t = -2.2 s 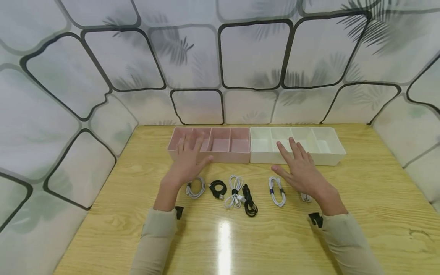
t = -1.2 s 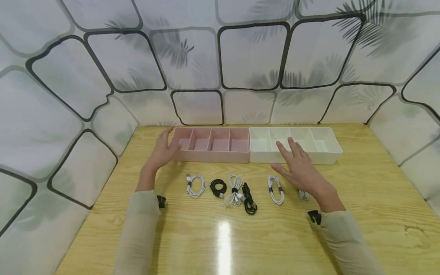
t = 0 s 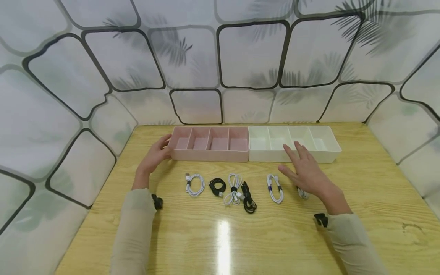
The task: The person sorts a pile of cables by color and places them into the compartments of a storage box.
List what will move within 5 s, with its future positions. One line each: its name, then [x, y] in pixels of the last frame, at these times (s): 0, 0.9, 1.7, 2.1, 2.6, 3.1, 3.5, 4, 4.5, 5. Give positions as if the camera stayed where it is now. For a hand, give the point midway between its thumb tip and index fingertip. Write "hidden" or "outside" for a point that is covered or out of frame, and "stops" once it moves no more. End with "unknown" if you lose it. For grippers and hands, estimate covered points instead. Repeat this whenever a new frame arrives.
small white cable bundle with black tie: [302, 192] [299, 186] [299, 183] [298, 181] [294, 176] [277, 171] [264, 168] [247, 163] [230, 155] [209, 148]
right hand: [282, 156] [290, 178] [292, 176] [292, 173] [290, 169] [273, 165] [261, 161] [245, 156] [229, 148] [209, 142]

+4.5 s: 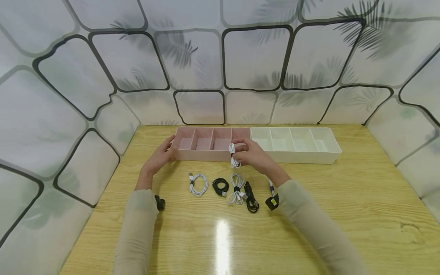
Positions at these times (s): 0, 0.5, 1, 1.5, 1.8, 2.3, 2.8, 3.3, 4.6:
small white cable bundle with black tie: [233, 156] [213, 149] [198, 145] [193, 140] [191, 139] [190, 137] [190, 136] [185, 145] [185, 145]
right hand: [232, 149] [212, 143] [197, 140] [193, 138] [190, 138] [189, 135] [190, 135] [191, 135] [203, 134]

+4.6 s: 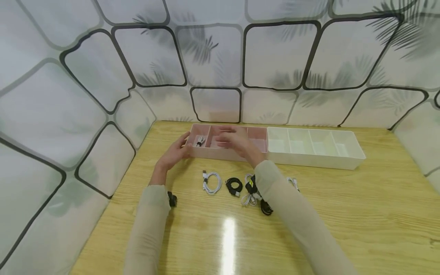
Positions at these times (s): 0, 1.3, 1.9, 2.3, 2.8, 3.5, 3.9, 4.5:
white looped cable with blue tie: [294, 183] [294, 183] [294, 183] [294, 183] [294, 183] [296, 194] stops
right hand: [218, 132] [261, 138] [280, 148] [289, 158] [295, 178] [295, 191] [296, 195] [297, 191]

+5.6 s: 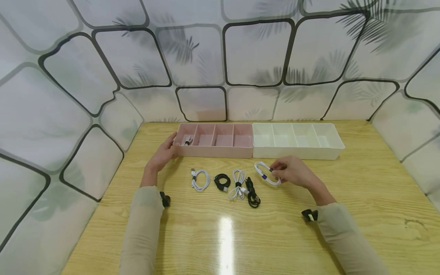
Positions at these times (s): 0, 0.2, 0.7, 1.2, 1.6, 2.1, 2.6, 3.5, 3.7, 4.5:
white looped cable with blue tie: [267, 174] [263, 169] [249, 159] [234, 152] [223, 144] [215, 138] [212, 135] [209, 141] stops
right hand: [271, 171] [267, 167] [253, 157] [238, 152] [226, 144] [218, 139] [214, 135] [211, 133] stops

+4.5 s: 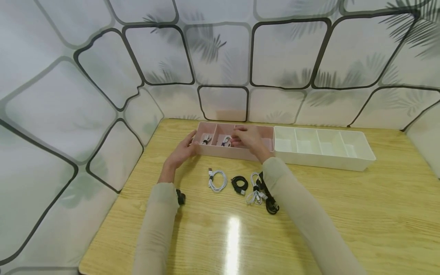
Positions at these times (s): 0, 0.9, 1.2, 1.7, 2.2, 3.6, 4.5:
right hand: [233, 132] [240, 133] [244, 135] [252, 141] [258, 153] [255, 174] [257, 177]

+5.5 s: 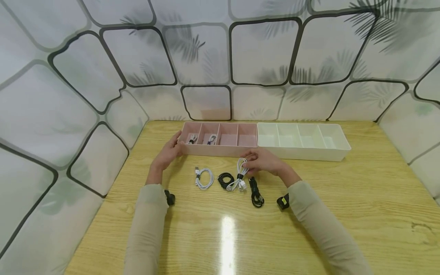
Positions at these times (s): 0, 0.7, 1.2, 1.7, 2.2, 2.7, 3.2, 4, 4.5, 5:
white bow-shaped cable with black tie: [240, 176] [240, 174] [238, 163] [235, 145] [234, 134] [233, 134] [232, 135] [232, 137] [232, 138] [228, 141]
right hand: [242, 162] [242, 159] [242, 149] [243, 134] [244, 125] [242, 124] [240, 124] [236, 124] stops

